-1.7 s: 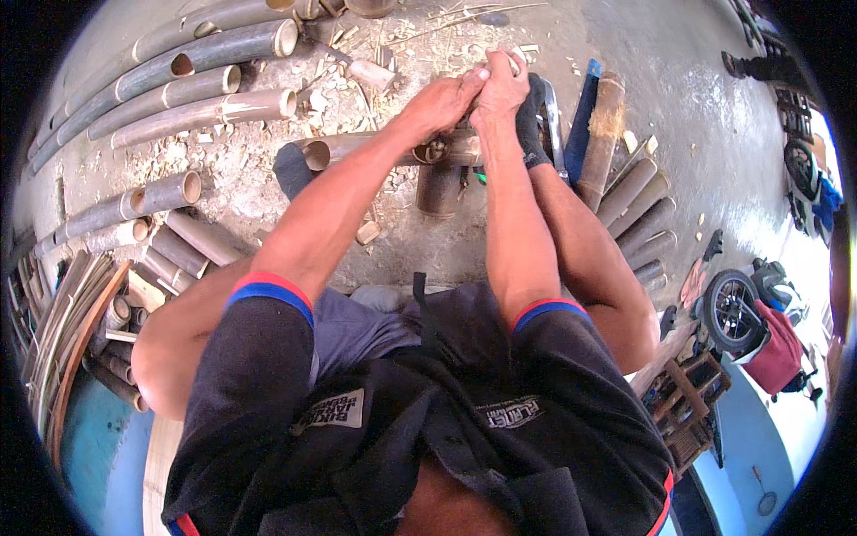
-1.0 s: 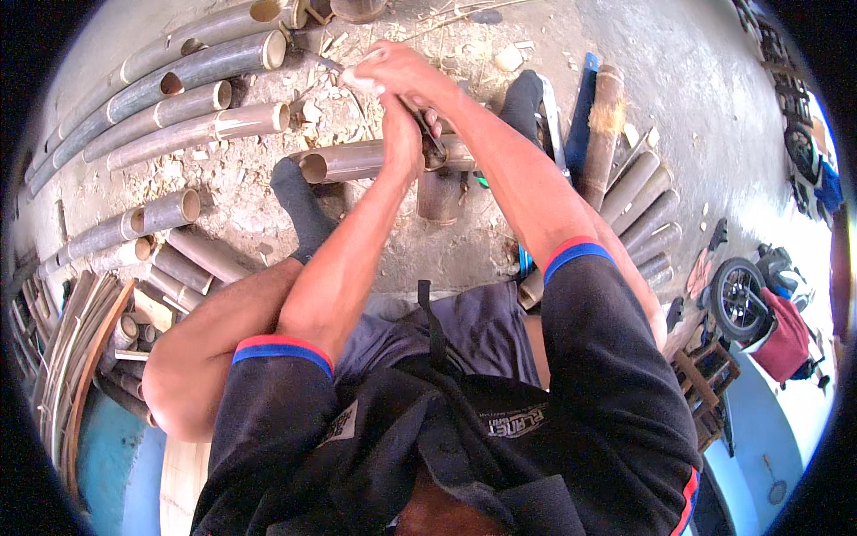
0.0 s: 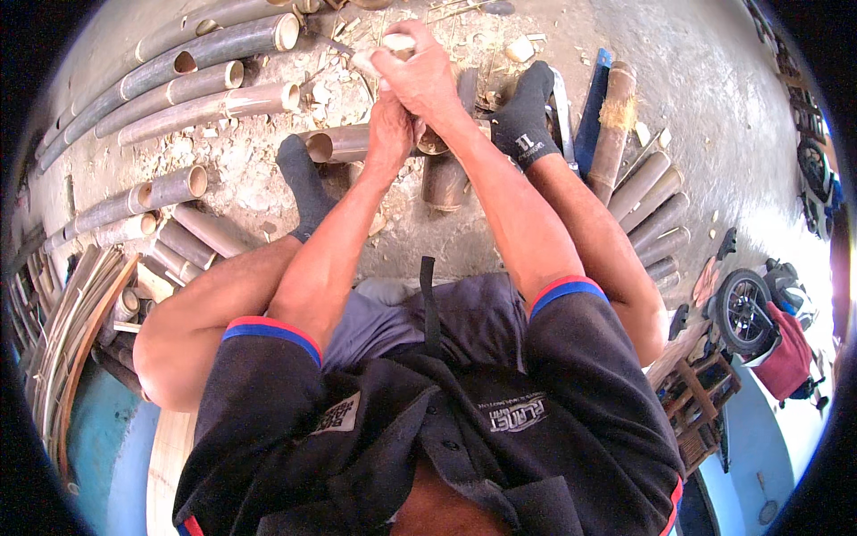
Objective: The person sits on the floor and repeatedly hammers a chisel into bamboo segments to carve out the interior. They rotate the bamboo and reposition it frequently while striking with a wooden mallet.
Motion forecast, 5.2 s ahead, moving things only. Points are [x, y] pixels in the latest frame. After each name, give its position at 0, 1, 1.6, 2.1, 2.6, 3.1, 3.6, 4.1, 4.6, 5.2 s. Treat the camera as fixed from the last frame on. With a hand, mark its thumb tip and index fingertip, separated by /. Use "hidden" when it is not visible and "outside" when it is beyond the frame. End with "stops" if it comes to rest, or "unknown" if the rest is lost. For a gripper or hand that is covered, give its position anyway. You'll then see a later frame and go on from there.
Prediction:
wooden-handled carving chisel: [406, 88] [473, 98] [494, 125] [362, 161] [494, 105] [426, 87] [514, 120] [479, 194] [421, 184] [491, 153]
left hand: [386, 82]/[422, 97] [460, 61]/[477, 99] [508, 105]/[482, 138] [364, 147]/[378, 132] [495, 86]/[478, 133] [424, 83]/[423, 94] [495, 94]/[478, 122] [428, 142]/[423, 101] [443, 167]/[419, 120] [465, 146]/[421, 121]
right hand: [377, 55]/[389, 39] [452, 40]/[458, 29] [522, 82]/[536, 80] [321, 170]/[317, 158] [507, 52]/[523, 57] [397, 37]/[399, 31] [529, 104]/[561, 75] [462, 184]/[471, 174] [406, 176]/[414, 175] [476, 165]/[482, 157]

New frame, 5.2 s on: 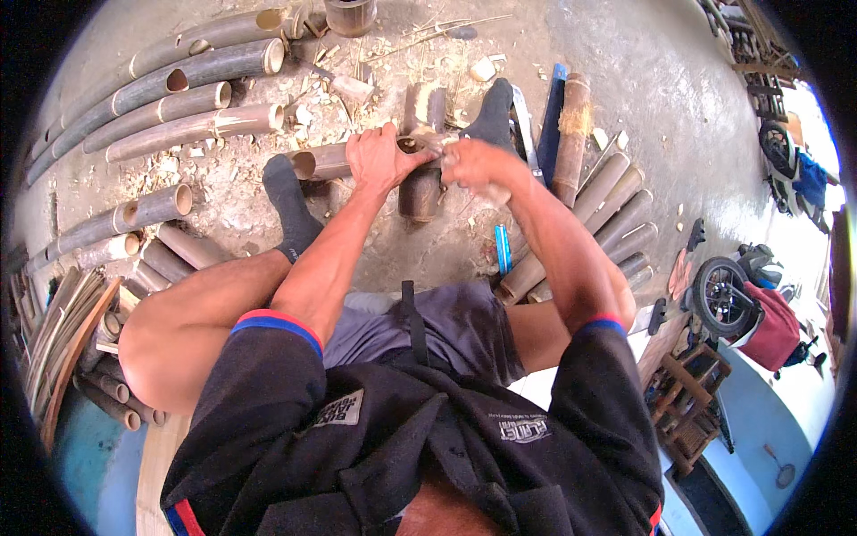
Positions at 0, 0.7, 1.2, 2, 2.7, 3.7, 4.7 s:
wooden-handled carving chisel: [458, 165] [373, 176] [389, 188] [398, 251] [392, 245] [388, 242] [443, 225]
long pale brown bamboo tube: [193, 127] [193, 127] [193, 127] [180, 138] [134, 124] [408, 79] [212, 125]
left hand: [434, 160]/[392, 141] [381, 170]/[368, 143] [385, 176]/[385, 137] [233, 107]/[237, 112] [156, 97]/[154, 84] [460, 110]/[404, 59] [339, 113]/[323, 90]
right hand: [445, 177]/[450, 169] [368, 158]/[372, 166] [376, 180]/[375, 184] [388, 261]/[405, 248] [381, 257]/[393, 244] [379, 251]/[391, 238] [421, 224]/[428, 212]

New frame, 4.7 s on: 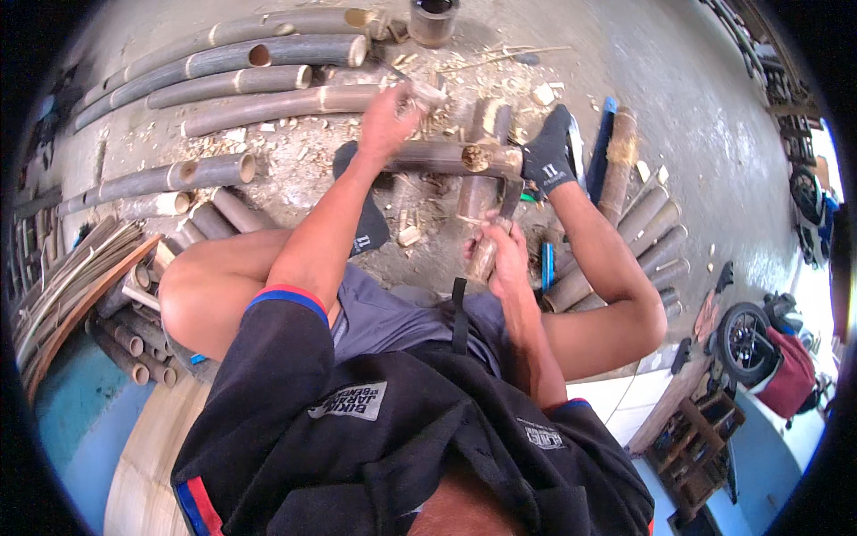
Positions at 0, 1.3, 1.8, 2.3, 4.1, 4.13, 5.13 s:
wooden-handled carving chisel: [498, 228] [501, 198] [516, 174] [493, 209] [512, 164] [511, 162] [434, 167]
left hand: [413, 112]/[398, 90] [485, 173]/[455, 148] [489, 166]/[457, 151] [456, 184]/[447, 146] [489, 170]/[456, 153] [489, 170]/[455, 151] [435, 163]/[433, 154]
right hand: [479, 224]/[485, 215] [486, 199]/[487, 199] [510, 186]/[509, 185] [486, 217]/[490, 203] [503, 181]/[510, 181] [504, 177]/[512, 177] [450, 138]/[443, 149]

